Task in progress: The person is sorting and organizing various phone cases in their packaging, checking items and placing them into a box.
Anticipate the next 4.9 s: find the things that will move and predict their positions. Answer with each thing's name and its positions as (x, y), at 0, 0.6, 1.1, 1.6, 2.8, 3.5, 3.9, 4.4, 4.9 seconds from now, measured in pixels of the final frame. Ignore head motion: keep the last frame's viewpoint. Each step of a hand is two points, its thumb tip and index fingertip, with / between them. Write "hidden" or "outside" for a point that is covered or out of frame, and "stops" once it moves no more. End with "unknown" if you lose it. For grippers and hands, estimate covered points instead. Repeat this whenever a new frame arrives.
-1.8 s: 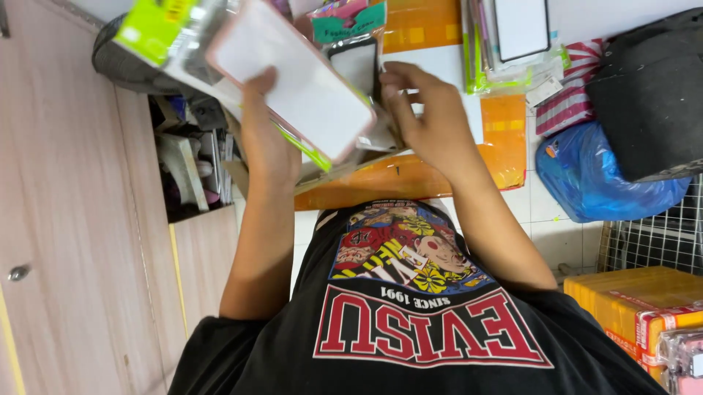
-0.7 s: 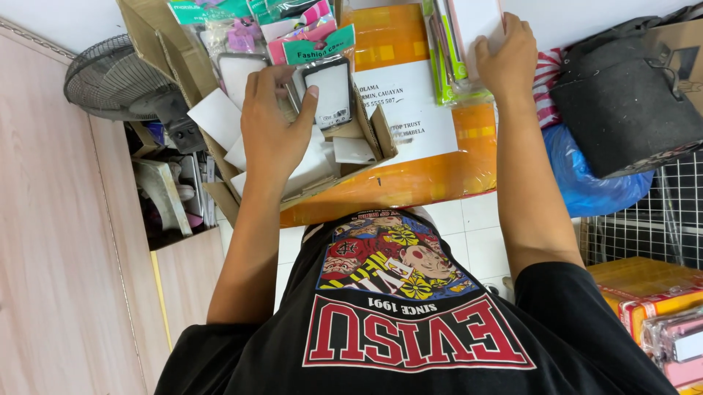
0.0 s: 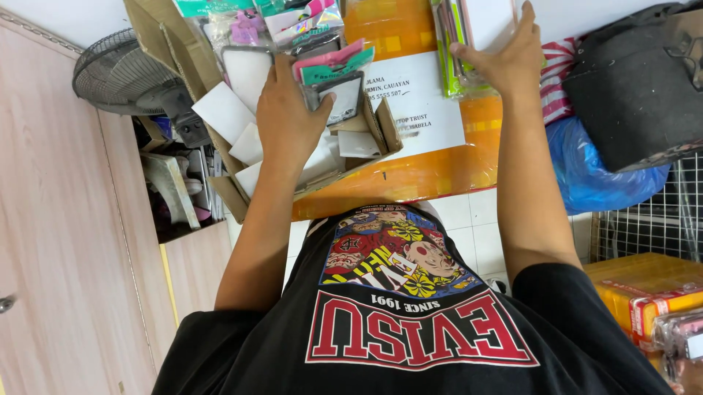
pink-rimmed phone case with lime green packet: (485, 24) (475, 24) (475, 24) (474, 27) (447, 47) stops
open cardboard box of phone cases: (275, 110) (275, 110) (286, 110) (296, 112) (280, 112) stops
black phone case with teal Fashion case packet: (341, 97) (332, 98) (332, 98) (332, 98) (341, 115) (278, 94) (274, 96) (254, 107) (231, 109)
black phone case with pink shock proof packet: (330, 58) (320, 67) (311, 75) (311, 75) (399, 39) (383, 111) (365, 114) (353, 92) (325, 110)
left hand: (333, 96)/(296, 63) (374, 137)/(345, 103) (353, 196)/(374, 183) (376, 209)/(381, 189) (344, 126)/(325, 89) (255, 86)/(279, 52) (257, 90)/(283, 58) (229, 98)/(263, 65) (206, 104)/(235, 69)
right hand: (462, 48)/(532, 2) (448, 64)/(502, 34) (448, 63)/(502, 28) (446, 64)/(502, 30) (383, 90)/(392, 83) (385, 119)/(411, 87) (373, 128)/(396, 84) (375, 83)/(377, 46) (346, 117)/(351, 83)

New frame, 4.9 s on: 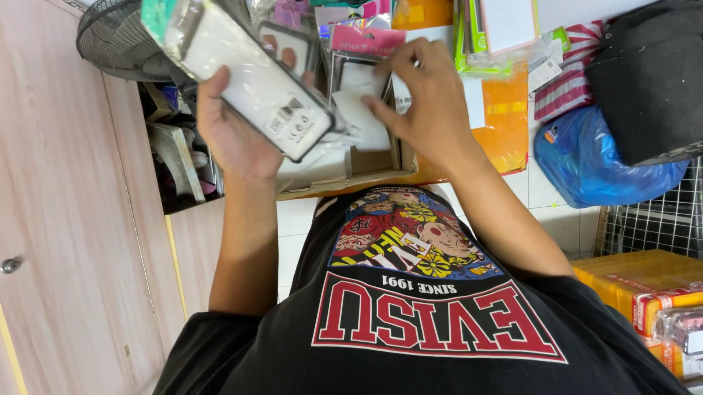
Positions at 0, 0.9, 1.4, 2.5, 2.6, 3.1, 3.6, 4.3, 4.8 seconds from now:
black phone case with teal Fashion case packet: (257, 81) (250, 83) (325, 68) (369, 81) (372, 92) (408, 117) (383, 145) (335, 129) (344, 114)
black phone case with pink shock proof packet: (362, 86) (324, 28) stops
white foam insert: hidden hidden hidden (369, 80) (371, 92) (405, 118) (383, 145) (341, 132) (349, 118)
left hand: (226, 77)/(257, 41) (197, 65)/(242, 21) (293, 32)/(353, 16) (305, 51)/(390, 32) (315, 61)/(388, 42) (373, 91)/(427, 107) (369, 120)/(410, 135) (346, 110)/(376, 126) (356, 121)/(374, 117)
right hand: (371, 97)/(379, 61) (339, 154)/(333, 120) (415, 129)/(419, 106) (411, 155)/(407, 145) (421, 166)/(414, 147) (410, 122)/(429, 70) (383, 162)/(395, 90) (339, 155)/(355, 70) (341, 151)/(357, 63)

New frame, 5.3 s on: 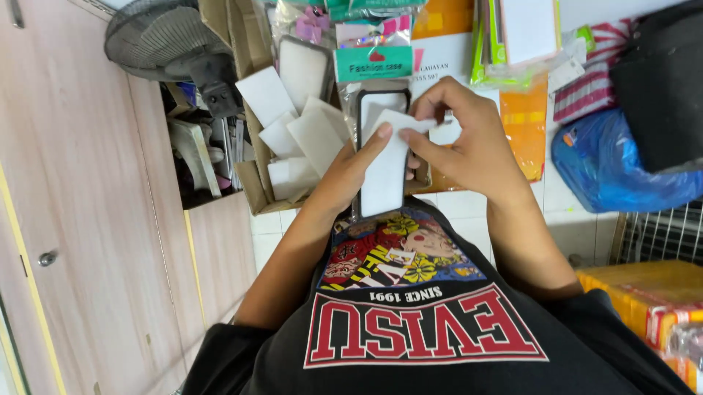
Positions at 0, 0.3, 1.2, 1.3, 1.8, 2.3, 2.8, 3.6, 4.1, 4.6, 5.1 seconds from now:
black phone case with teal Fashion case packet: (381, 149) (262, 126) (550, 6) (521, 3) (427, 27) (454, 29) stops
black phone case with pink shock proof packet: (389, 73) (389, 73) (389, 73) (389, 73) (389, 73) (376, 101) (388, 126) (365, 116) (364, 128) (382, 121) (392, 142)
white foam insert: (388, 159) (406, 93) (361, 123) (361, 123) (361, 123) (361, 123) hidden hidden hidden hidden hidden
white foam insert: hidden hidden hidden hidden hidden hidden hidden hidden hidden (366, 120) (384, 144)
left hand: (388, 128)/(410, 134) (234, 112)/(258, 86) (370, 92)/(354, 59) (357, 97)/(346, 71) (311, 118)/(312, 109) (345, 153)/(337, 122) (373, 135)/(360, 89) (299, 81)/(349, 51) (301, 96)/(349, 84) (278, 94)/(335, 75) (341, 101)/(403, 102)
right hand: (406, 134)/(423, 117) (448, 86)/(479, 76) (517, 30)/(531, 12) (504, 9)/outside (427, 50)/(458, 4) (384, 84)/(397, 53) (402, 118)/(402, 106) (396, 157)/(396, 144) (392, 168)/(388, 161) (424, 202)/(442, 195) (394, 160)/(402, 111)

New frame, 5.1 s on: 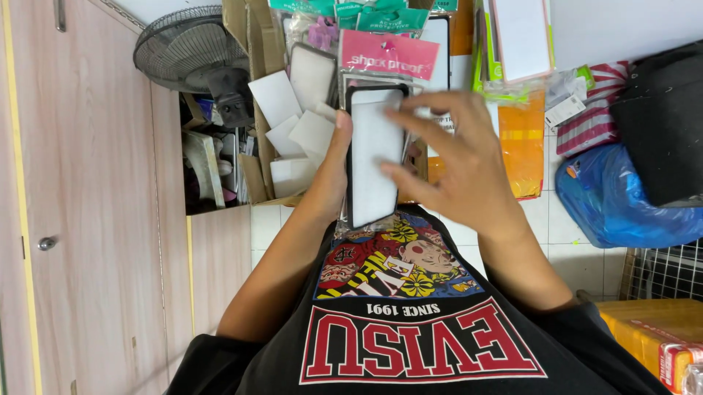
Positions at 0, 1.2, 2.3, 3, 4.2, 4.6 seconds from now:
black phone case with pink shock proof packet: (373, 154) (404, 65) (423, 62) stops
black phone case with holographic packet: (377, 47) (377, 47) (369, 110) (347, 120) (328, 107) (331, 102)
left hand: (334, 114)/(394, 119) (320, 112)/(335, 89) (329, 132)/(330, 120) (370, 134)/(373, 111) (307, 84)/(360, 73) (288, 74)/(357, 70)
right hand: (377, 171)/(385, 125) (432, 88)/(437, 63) (385, 99)/(401, 77) (393, 99)/(412, 61) (375, 156)/(381, 146) (373, 164)/(378, 153)

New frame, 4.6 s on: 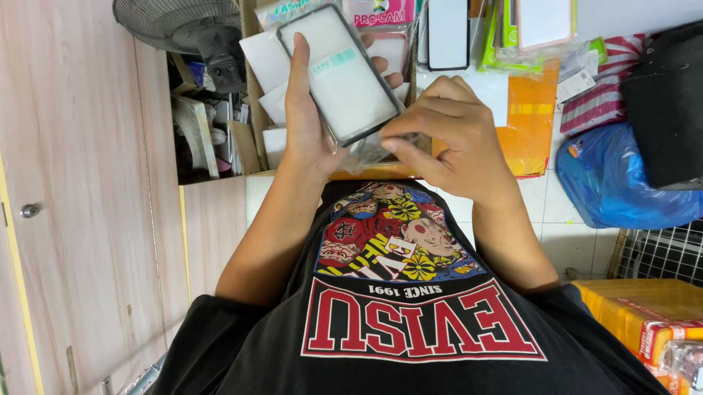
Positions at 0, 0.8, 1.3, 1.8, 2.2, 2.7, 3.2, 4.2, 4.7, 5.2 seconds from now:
black phone case with holographic packet: (338, 75) (362, 137) (340, 84) (400, 125) (393, 122) (375, 118) (354, 110) (347, 78) (483, 13) (443, 29)
white foam insert: hidden (362, 139) (340, 83) (397, 123) (391, 119) (374, 115) (375, 115) (345, 114) (331, 114) (331, 114)
left hand: (292, 41)/(368, 40) (261, 48)/(329, 40) (314, 72)/(381, 58) (374, 106)/(414, 141) (369, 99)/(407, 129) (349, 90)/(392, 106) (332, 83)/(383, 110) (349, 89)/(342, 74) (354, 117)/(334, 74) (323, 122)/(292, 81)
right hand: (384, 145)/(390, 133) (409, 186)/(428, 192) (386, 151)/(396, 157) (414, 112)/(426, 69) (394, 135)/(417, 60) (371, 143)/(390, 63) (408, 103)/(429, 88) (381, 129)/(377, 98) (479, 36)/(503, 11) (447, 58)/(477, 17)

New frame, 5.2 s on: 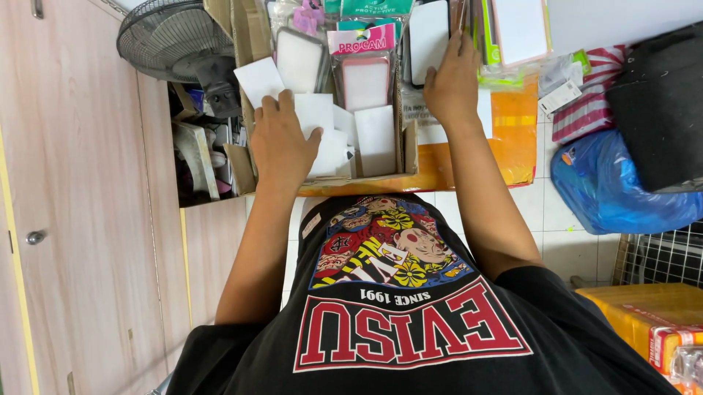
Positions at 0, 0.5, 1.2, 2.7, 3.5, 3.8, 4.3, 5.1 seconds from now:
pink phone case with PRO-CAM packet: (365, 80) (352, 84) hidden (397, 28) (405, 126) (460, 113) (431, 137) (332, 103)
white foam insert: hidden hidden hidden hidden (366, 137) (433, 116) (390, 125) (385, 115)
left hand: (317, 132)/(287, 95) (339, 123)/(321, 95) (361, 117)/(363, 70) (347, 86)/(383, 89) (312, 67)/(373, 77) (305, 73)/(352, 69) (355, 104)/(409, 119) (288, 94)/(335, 86)
right hand: (435, 68)/(460, 29) (373, 81)/(395, 63) (376, 90)/(372, 70) (391, 151)/(390, 139) (398, 188)/(406, 188) (431, 200)/(468, 196) (404, 132)/(419, 97) (428, 117)/(452, 106)

